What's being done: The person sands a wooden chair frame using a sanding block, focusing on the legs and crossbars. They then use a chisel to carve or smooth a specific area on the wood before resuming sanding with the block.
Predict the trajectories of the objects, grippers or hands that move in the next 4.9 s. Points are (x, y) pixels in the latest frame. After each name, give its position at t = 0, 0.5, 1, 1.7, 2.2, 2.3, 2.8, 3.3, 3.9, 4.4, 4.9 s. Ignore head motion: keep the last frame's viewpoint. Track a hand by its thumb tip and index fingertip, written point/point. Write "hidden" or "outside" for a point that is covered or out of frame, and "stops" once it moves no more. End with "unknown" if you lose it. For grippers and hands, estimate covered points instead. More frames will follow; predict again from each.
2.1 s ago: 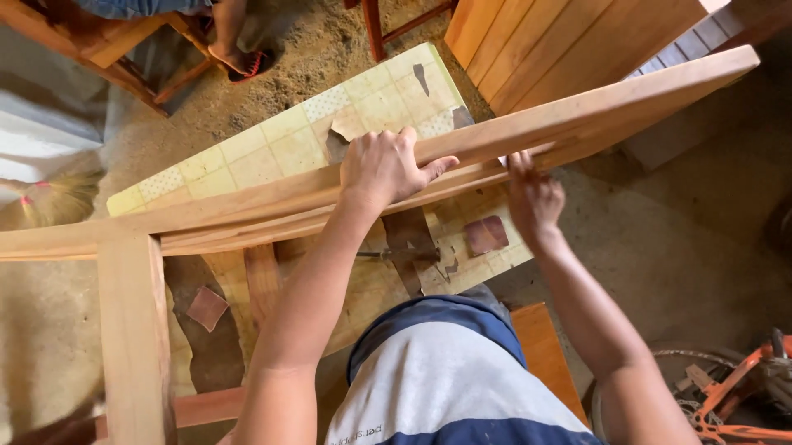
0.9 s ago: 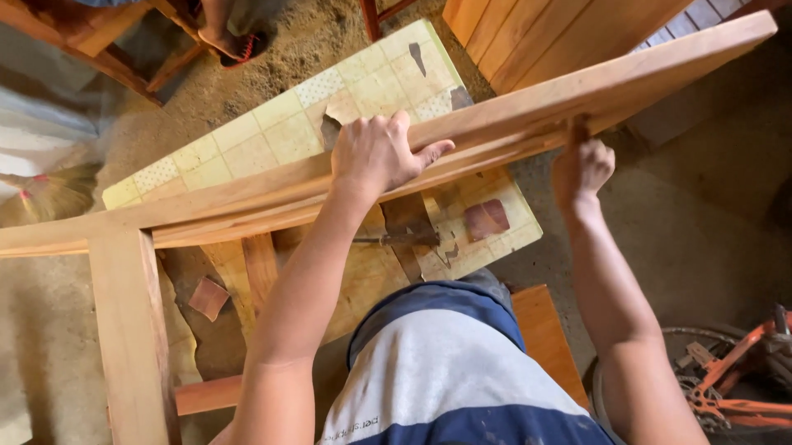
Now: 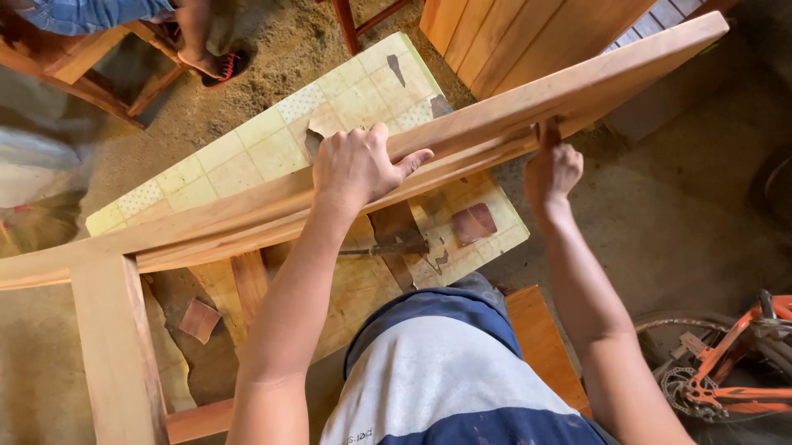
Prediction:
small folded sandpaper piece: (542, 129) (527, 135) (490, 147) (523, 136) (540, 128) (539, 127) (544, 128) (512, 137) (527, 135) (525, 134) (499, 143)
right hand: (540, 135)/(547, 127) (541, 154)/(552, 139) (497, 165)/(495, 137) (524, 154)/(522, 141) (545, 145)/(539, 132) (540, 144)/(538, 132) (547, 146)/(547, 124) (521, 161)/(519, 140) (527, 155)/(525, 127) (524, 151)/(523, 130) (512, 167)/(505, 138)

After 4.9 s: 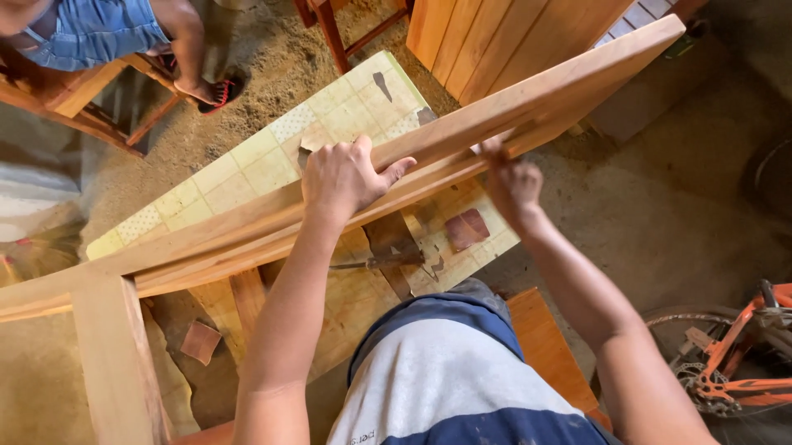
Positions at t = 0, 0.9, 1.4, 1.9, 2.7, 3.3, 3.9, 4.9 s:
wooden chair frame: (275, 210) (273, 210) (276, 208) (275, 208) (270, 209) (280, 194) (256, 201) (273, 196)
small folded sandpaper piece: (481, 148) (513, 135) (488, 144) (488, 145) (443, 207) (454, 211) stops
left hand: (414, 170)/(363, 172) (415, 168)/(365, 168) (412, 163)/(364, 166) (414, 168)/(362, 168) (409, 167)/(353, 169) (375, 124)/(353, 165) (362, 126)/(354, 163) (351, 116)/(345, 148)
right hand: (499, 172)/(489, 144) (525, 154)/(527, 128) (501, 166)/(499, 155) (498, 161)/(489, 137) (439, 222)/(442, 204) (601, 149)/(609, 139) (649, 100)/(596, 133) outside

